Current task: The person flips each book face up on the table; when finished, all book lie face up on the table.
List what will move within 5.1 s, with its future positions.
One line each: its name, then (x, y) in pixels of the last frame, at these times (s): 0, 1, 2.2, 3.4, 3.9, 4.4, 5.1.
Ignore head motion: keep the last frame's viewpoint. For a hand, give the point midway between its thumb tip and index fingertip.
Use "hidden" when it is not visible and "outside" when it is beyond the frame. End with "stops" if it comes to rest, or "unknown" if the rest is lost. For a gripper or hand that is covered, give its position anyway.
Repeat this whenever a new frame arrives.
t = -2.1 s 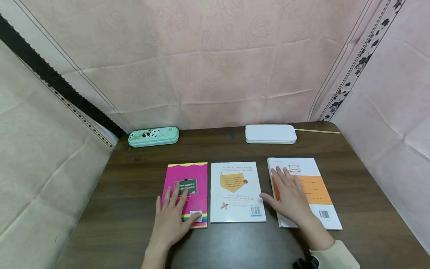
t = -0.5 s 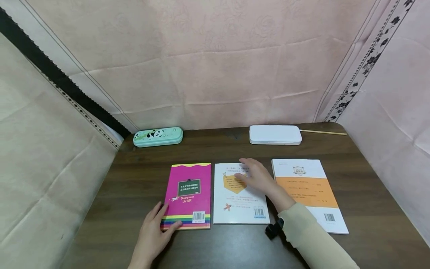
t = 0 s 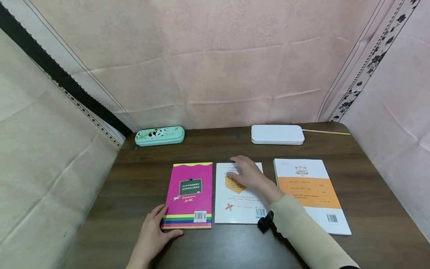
pink ABC book: (190, 194) (190, 194) (188, 186) (186, 182) (191, 190) stops
left hand: (173, 217) (171, 216) (164, 216) (161, 210) (169, 215) (155, 214) (161, 203)
right hand: (227, 166) (209, 170) (205, 157) (209, 152) (203, 161) (211, 167) (219, 183)

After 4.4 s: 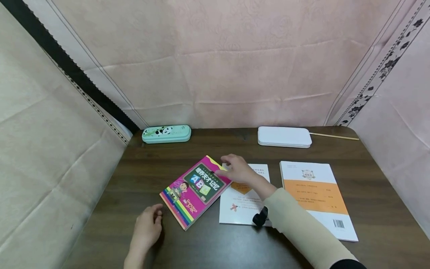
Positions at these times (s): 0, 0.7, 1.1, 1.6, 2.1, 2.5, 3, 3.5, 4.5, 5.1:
left hand: (160, 211) (166, 200) (169, 207) (171, 211) (172, 210) (183, 202) (204, 202) (219, 205) (230, 213) (228, 213)
right hand: (217, 166) (225, 183) (220, 175) (214, 170) (212, 167) (224, 165) (243, 164) (258, 164) (263, 167) (267, 165)

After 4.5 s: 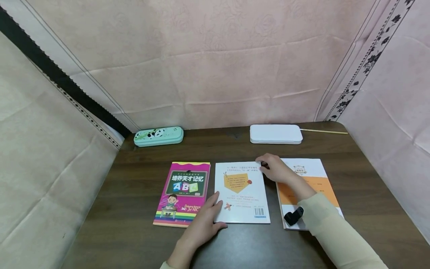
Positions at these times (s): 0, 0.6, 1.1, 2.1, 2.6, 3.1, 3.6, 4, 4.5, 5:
white book with cartoon cat cover: (240, 191) (241, 189) (242, 175) (237, 176) (230, 184) (230, 185) (230, 186) (230, 187) (236, 187) (241, 188)
left hand: (225, 212) (222, 212) (217, 201) (212, 194) (208, 192) (195, 182) (197, 183) (199, 188) (210, 198) (218, 206)
right hand: (256, 164) (259, 162) (261, 151) (256, 146) (241, 161) (253, 168) (260, 186) (259, 183) (259, 172) (258, 165)

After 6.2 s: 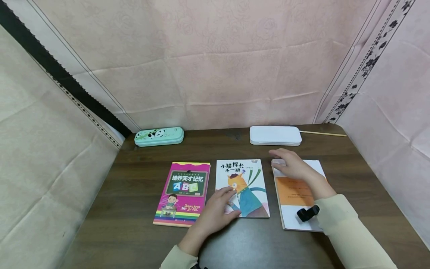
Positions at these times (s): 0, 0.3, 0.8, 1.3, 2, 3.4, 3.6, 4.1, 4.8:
white and orange book with illustrated cover: (306, 194) (306, 194) (306, 194) (306, 194) (306, 194) (309, 178) (306, 172) (293, 170) (287, 182)
left hand: (238, 202) (249, 205) (270, 211) (284, 220) (287, 225) (283, 207) (278, 203) (272, 202) (255, 183)
right hand: (269, 158) (278, 158) (294, 160) (309, 163) (313, 162) (329, 149) (324, 143) (313, 138) (292, 144)

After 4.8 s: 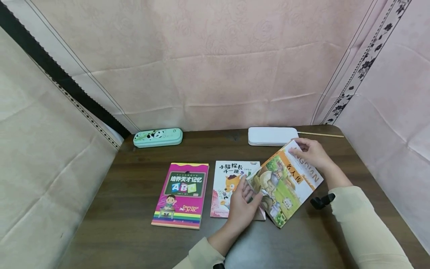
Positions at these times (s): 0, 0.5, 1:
right hand: (289, 145) (289, 158) (310, 175)

